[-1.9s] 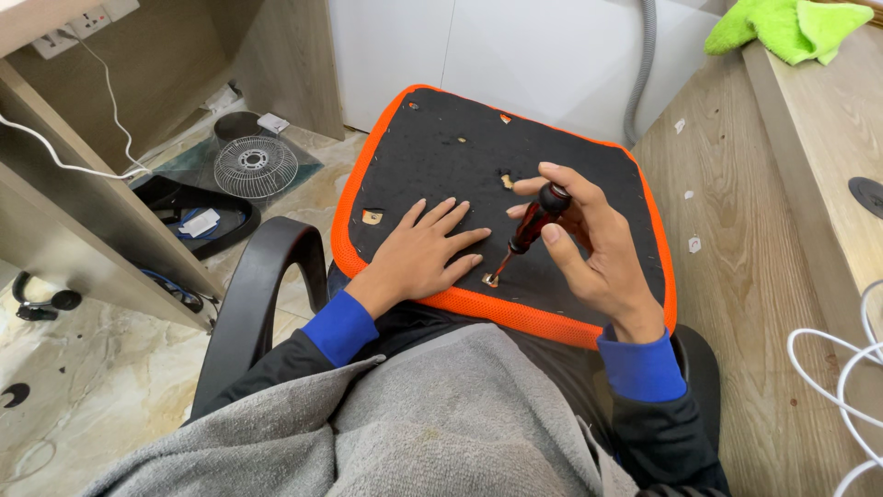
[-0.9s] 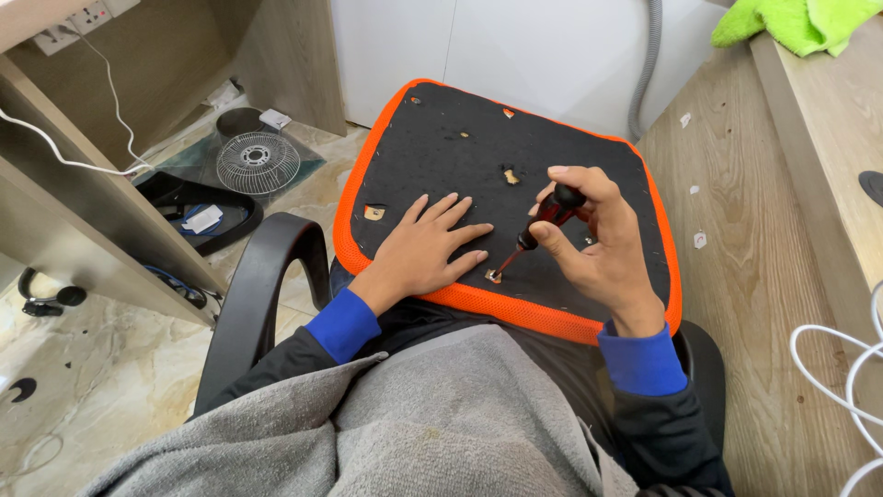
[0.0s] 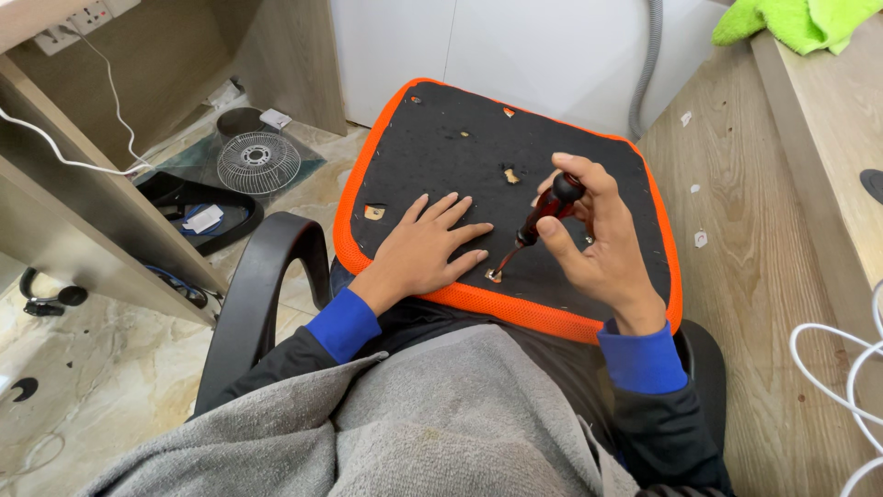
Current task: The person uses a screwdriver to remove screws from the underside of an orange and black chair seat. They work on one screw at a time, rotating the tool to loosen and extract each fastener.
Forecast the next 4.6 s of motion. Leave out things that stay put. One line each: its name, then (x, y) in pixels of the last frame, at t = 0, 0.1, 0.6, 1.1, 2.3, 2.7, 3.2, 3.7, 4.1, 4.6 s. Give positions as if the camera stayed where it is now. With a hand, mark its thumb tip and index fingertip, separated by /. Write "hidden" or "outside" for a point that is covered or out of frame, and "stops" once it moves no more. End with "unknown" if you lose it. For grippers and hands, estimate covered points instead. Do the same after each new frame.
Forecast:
right hand: (535, 219)/(556, 155) (545, 224)/(562, 159) (550, 227)/(550, 176) (540, 224)/(559, 163) (541, 224)/(559, 166) (551, 221)/(559, 168) (534, 231)/(549, 170) (535, 226)/(554, 166) stops

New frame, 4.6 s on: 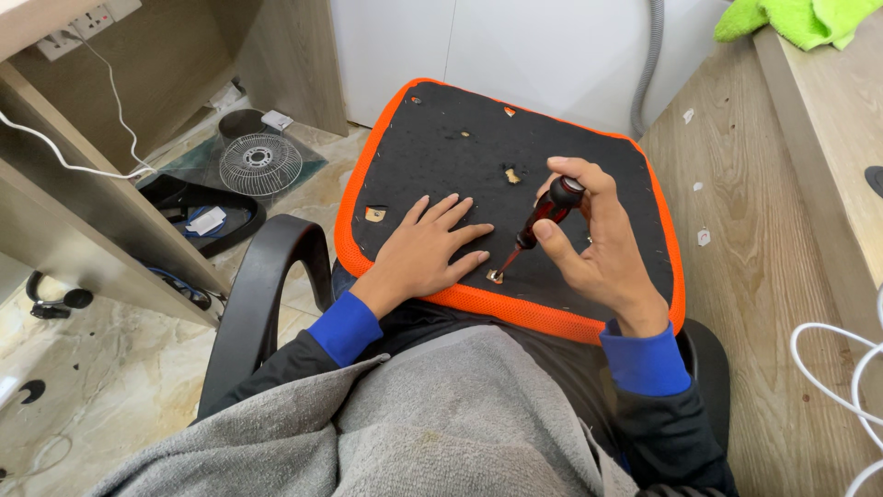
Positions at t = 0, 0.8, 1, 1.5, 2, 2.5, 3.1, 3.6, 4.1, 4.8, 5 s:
red and black screwdriver: (538, 224) (534, 232) (535, 226) (531, 224) (536, 225) (544, 233) (550, 237) (553, 230) (553, 232) (560, 233) (560, 235)
right hand: (535, 223)/(553, 160) (525, 232)/(546, 176) (546, 227)/(554, 171) (539, 228)/(550, 169) (560, 218)/(556, 167) (609, 211)/(547, 217) (626, 214)/(549, 214) (622, 216)/(560, 207) (623, 208)/(559, 213) (636, 207)/(573, 203) (637, 192)/(567, 222)

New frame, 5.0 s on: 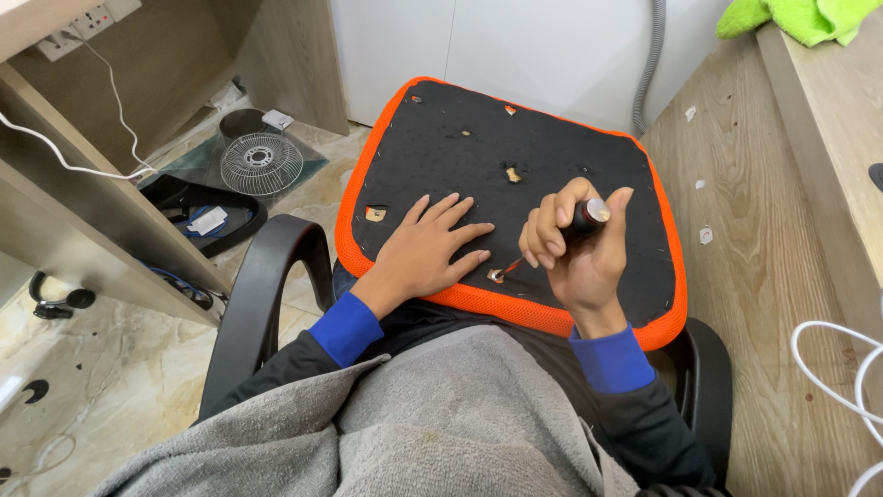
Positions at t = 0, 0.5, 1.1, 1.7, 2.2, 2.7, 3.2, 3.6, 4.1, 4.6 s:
red and black screwdriver: (560, 235) (557, 233) (550, 222) (541, 232) (542, 230) (539, 236) (540, 239) (527, 241) (533, 231) (535, 238)
right hand: (638, 191)/(568, 221) (641, 197)/(566, 213) (539, 218)/(577, 155) (561, 231)/(572, 185) (556, 228)/(575, 179) (547, 237)/(572, 191) (545, 229)/(570, 188) (528, 240)/(545, 193) (530, 225)/(557, 180) (537, 229)/(555, 183)

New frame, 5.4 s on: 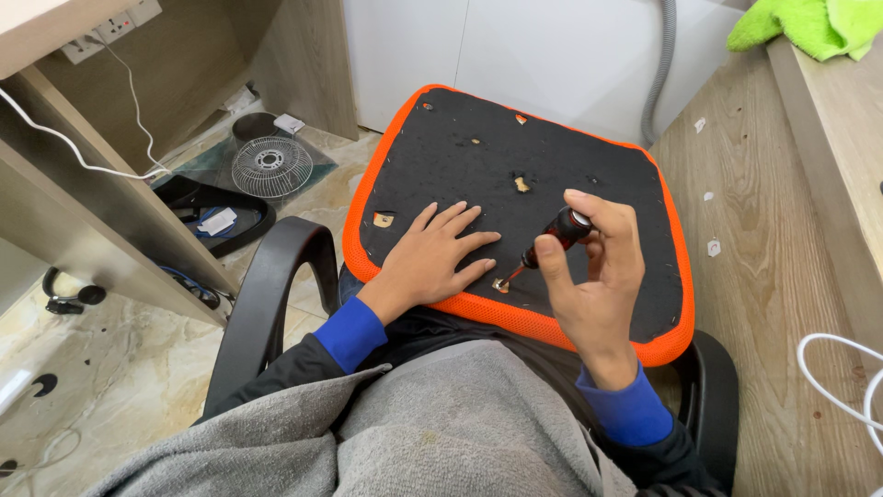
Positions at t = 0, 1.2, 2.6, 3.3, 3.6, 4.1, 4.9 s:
right hand: (545, 234)/(569, 195) (566, 244)/(579, 194) (567, 256)/(576, 215) (548, 239)/(572, 200) (548, 242)/(576, 198) (537, 246)/(566, 205) (561, 238)/(575, 195)

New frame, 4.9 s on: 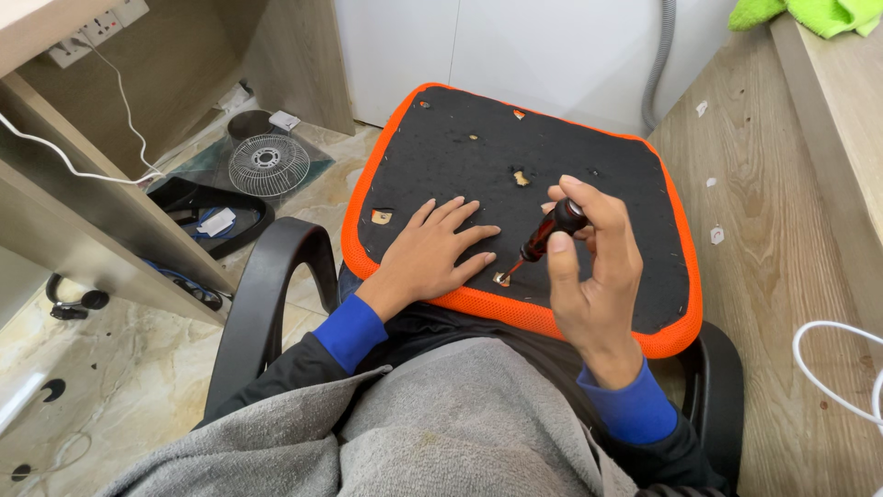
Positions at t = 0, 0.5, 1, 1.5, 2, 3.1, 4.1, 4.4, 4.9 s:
right hand: (558, 231)/(570, 186) (541, 234)/(558, 193) (534, 237)/(562, 198) (544, 233)/(561, 193) (544, 229)/(566, 190) (554, 238)/(565, 197) (550, 238)/(569, 196) (570, 237)/(576, 194) (563, 228)/(580, 181)

